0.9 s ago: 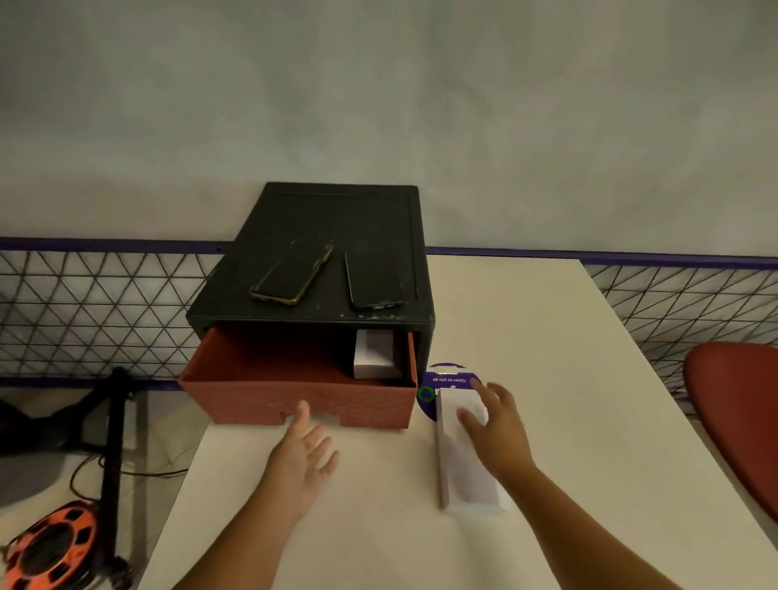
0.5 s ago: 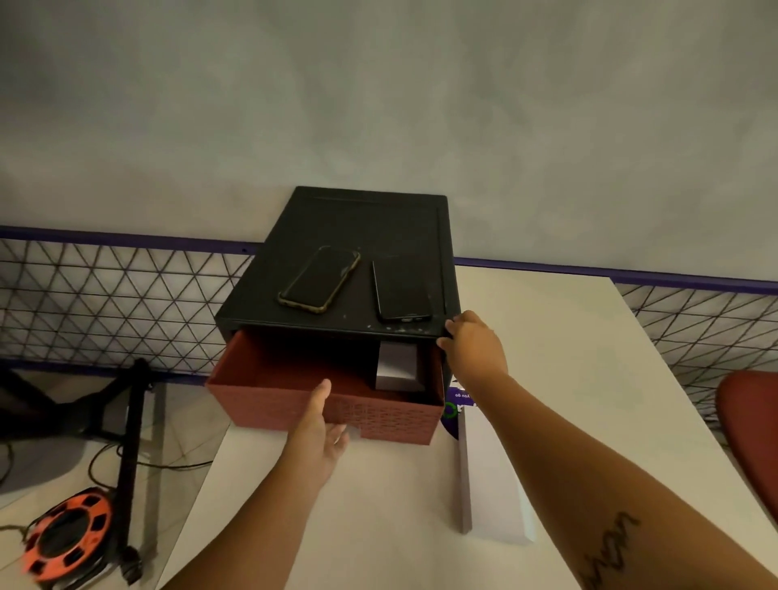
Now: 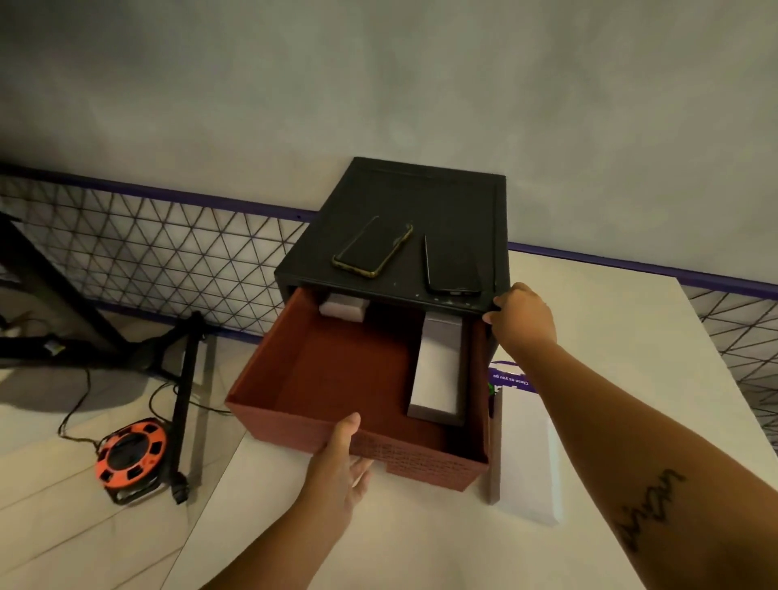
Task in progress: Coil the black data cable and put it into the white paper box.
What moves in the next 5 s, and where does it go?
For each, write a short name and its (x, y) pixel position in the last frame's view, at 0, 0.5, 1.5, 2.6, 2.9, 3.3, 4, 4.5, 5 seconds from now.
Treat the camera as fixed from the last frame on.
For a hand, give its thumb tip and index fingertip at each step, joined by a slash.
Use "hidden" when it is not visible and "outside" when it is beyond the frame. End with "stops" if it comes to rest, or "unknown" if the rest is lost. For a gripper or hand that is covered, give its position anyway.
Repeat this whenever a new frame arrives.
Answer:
red plastic drawer: (365, 389) (352, 421) (354, 407) (354, 407) (354, 407) (354, 407) (356, 377) (383, 342) (394, 331)
white paper box: (528, 454) (528, 454) outside (281, 393) (254, 391) (275, 367) (275, 293) (275, 293) hidden
left hand: (361, 418)/(361, 432) (345, 479)/(351, 495) (591, 581)/(552, 537) (268, 400)/(280, 359) (256, 437)/(244, 361) (259, 469)/(233, 362) (294, 381)/(260, 316) (330, 319)/(320, 261) (329, 336)/(313, 290)
right hand: (487, 309)/(496, 303) (494, 343)/(524, 315) (629, 558)/outside (314, 411)/(321, 393) (302, 433)/(306, 419) (317, 409)/(341, 377) (361, 408)/(396, 356) (453, 348)/(486, 293) (464, 364)/(486, 320)

